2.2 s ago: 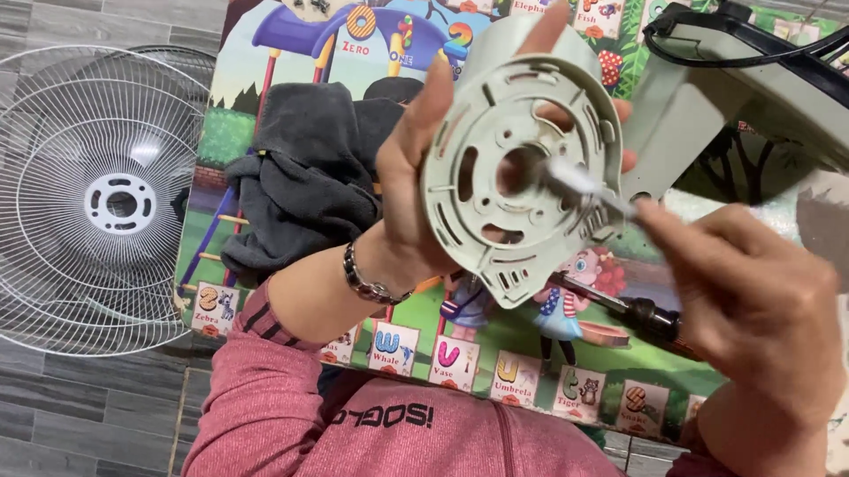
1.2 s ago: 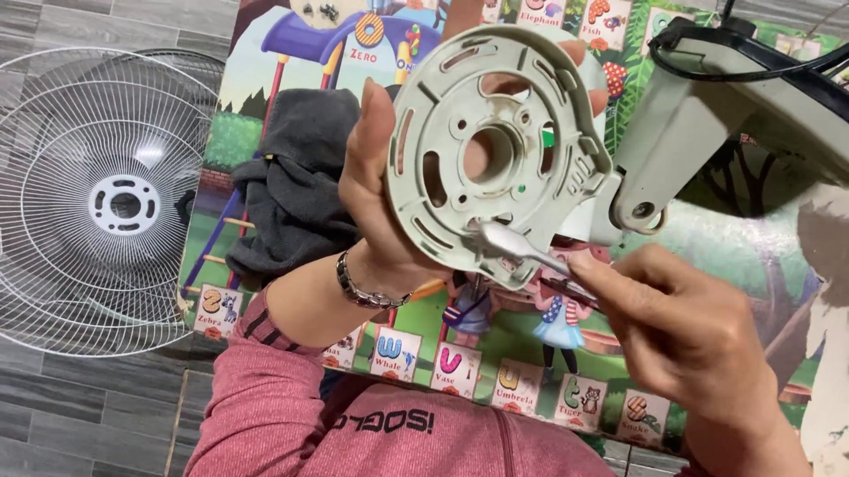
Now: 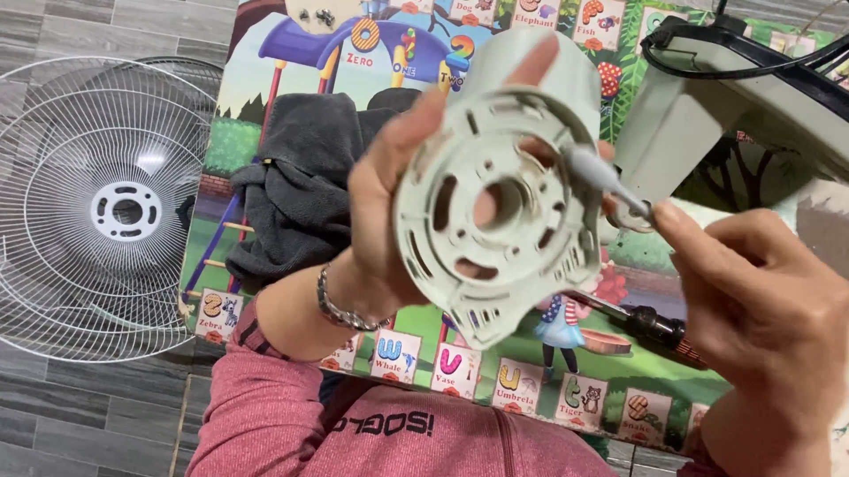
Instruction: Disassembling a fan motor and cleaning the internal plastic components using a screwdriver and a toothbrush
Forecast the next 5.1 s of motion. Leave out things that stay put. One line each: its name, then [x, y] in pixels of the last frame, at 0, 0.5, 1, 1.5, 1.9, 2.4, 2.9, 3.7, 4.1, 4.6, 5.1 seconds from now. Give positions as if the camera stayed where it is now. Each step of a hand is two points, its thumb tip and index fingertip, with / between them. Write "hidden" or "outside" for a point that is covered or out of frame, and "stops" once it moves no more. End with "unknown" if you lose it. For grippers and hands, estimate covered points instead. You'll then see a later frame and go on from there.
round pale gray slotted plastic motor cover: [499, 209] [533, 262] [510, 248] [540, 251] [543, 228] [473, 176] [501, 195] [462, 184] [450, 178] [456, 181] [461, 172]
gray toothbrush: [631, 199] [622, 201] [650, 213] [603, 220] [547, 281] [601, 304] [567, 305] [624, 245] [598, 232] [588, 193] [599, 187]
left hand: [439, 121]/[530, 112] [493, 155]/[596, 131] [484, 164]/[562, 175] [516, 171]/[608, 122] [508, 139]/[598, 131] [419, 149]/[429, 81] [449, 171]/[440, 107] [420, 164]/[380, 93] [399, 173]/[348, 120] [473, 211]/[349, 183] [459, 198]/[400, 171]
right hand: [683, 245]/[665, 209] [677, 238]/[659, 210] [694, 248]/[680, 220] [628, 292]/[603, 247] [610, 332]/[570, 288] [670, 346]/[617, 307] [651, 343]/[596, 302] [694, 299]/[656, 255] [663, 288]/[629, 238] [619, 245]/[607, 207] [636, 244]/[623, 202]

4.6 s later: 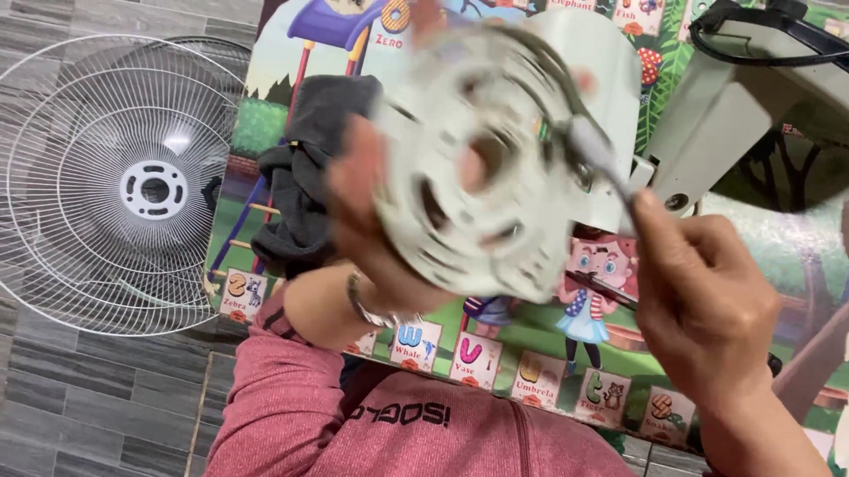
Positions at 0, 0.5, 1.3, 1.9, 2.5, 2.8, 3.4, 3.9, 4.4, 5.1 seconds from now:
round pale gray slotted plastic motor cover: [486, 164] [490, 156] [540, 188] [545, 186] [512, 145] [538, 167] [559, 200] [567, 215] [572, 222] [576, 235]
gray toothbrush: [618, 183] [630, 177] [657, 174] [638, 174] [618, 188] [569, 227] [558, 248] [558, 257] [596, 221] [591, 240]
left hand: [499, 198]/[376, 162] [486, 183]/[426, 153] [481, 197]/[467, 138] [472, 171]/[456, 118] [454, 165]/[416, 125] [470, 181]/[465, 152] [503, 175]/[545, 141] [525, 227]/[518, 181] [528, 235]/[510, 189] [542, 257]/[518, 188]
right hand: [649, 239]/[639, 198] [667, 238]/[656, 193] [691, 228]/[683, 193] [664, 229]/[655, 193] [645, 252]/[627, 215] [625, 269]/[601, 235] [616, 274]/[600, 243] [624, 279]/[604, 250] [657, 255]/[640, 220] [631, 282]/[610, 258]

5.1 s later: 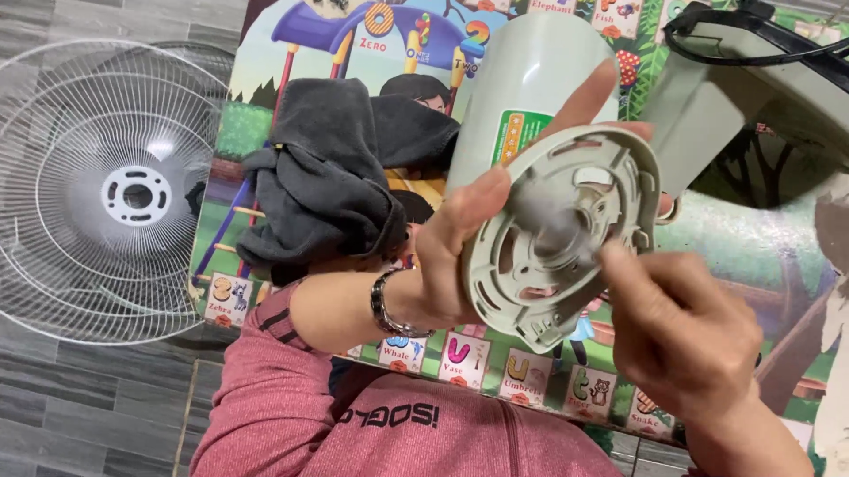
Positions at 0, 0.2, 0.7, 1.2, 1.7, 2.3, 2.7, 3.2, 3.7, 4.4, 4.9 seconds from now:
round pale gray slotted plastic motor cover: [562, 233] [566, 230] [561, 224] [566, 221] [569, 224] [544, 212] [501, 180] [447, 139] [433, 124] [582, 302] [802, 134]
gray toothbrush: [578, 238] [572, 267] [558, 279] [566, 273] [573, 255] [668, 174] [644, 179] [621, 187] [561, 200] [715, 167] [683, 177]
left hand: [530, 256]/[505, 188] [537, 230]/[559, 159] [520, 161]/[612, 108] [501, 137]/[593, 131] [521, 152]/[595, 99] [473, 142]/[570, 128] [414, 144]/[430, 153] [416, 152]/[330, 100] [396, 164]/[317, 108] [536, 433]/[601, 379] [510, 133]/[515, 20]
right hand: [617, 280]/[596, 256] [622, 292]/[606, 266] [620, 312]/[593, 272] [621, 320]/[592, 279] [626, 301]/[593, 265] [702, 224]/[693, 193] [680, 234]/[671, 196] [651, 239]/[641, 199] [616, 260]/[602, 221] [739, 176]/[711, 118] outside/[848, 290]

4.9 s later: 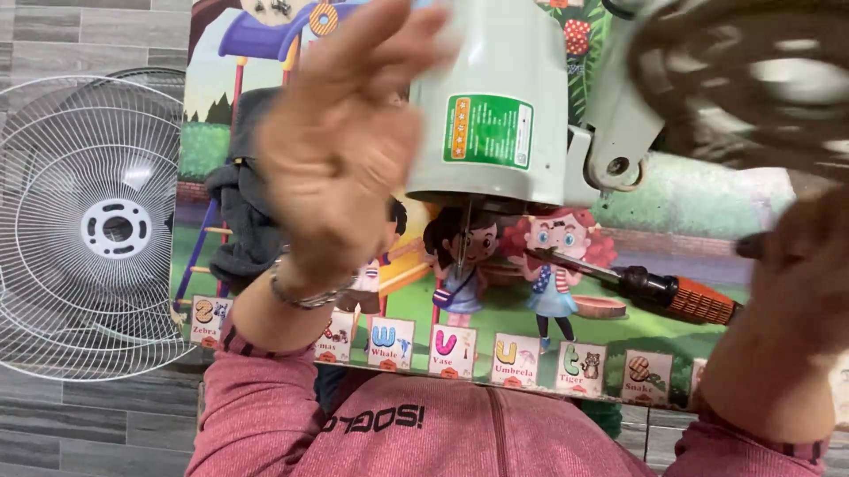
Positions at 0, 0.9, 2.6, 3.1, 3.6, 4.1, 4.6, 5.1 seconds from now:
round pale gray slotted plastic motor cover: [749, 86] [480, 138] [713, 163] [699, 174] [680, 190] [650, 215] [642, 233] [627, 235]
gray toothbrush: [620, 146] [572, 169] hidden hidden hidden [727, 134] [731, 165] [786, 181]
dark gray cloth: [241, 205] [241, 205] [241, 205] [319, 150] [323, 184] [435, 158] [418, 219] [400, 222]
left hand: [426, 128]/[396, 15] [426, 96]/[462, 75] [419, 115]/[410, 61] [274, 89]/[268, 73] [298, 176]/[307, 161] [600, 206]/[671, 127] [618, 230]/[631, 141] [617, 188]/[600, 152]
right hand: [841, 209]/[813, 236] [601, 215]/[586, 157] [782, 228]/[796, 205] unknown

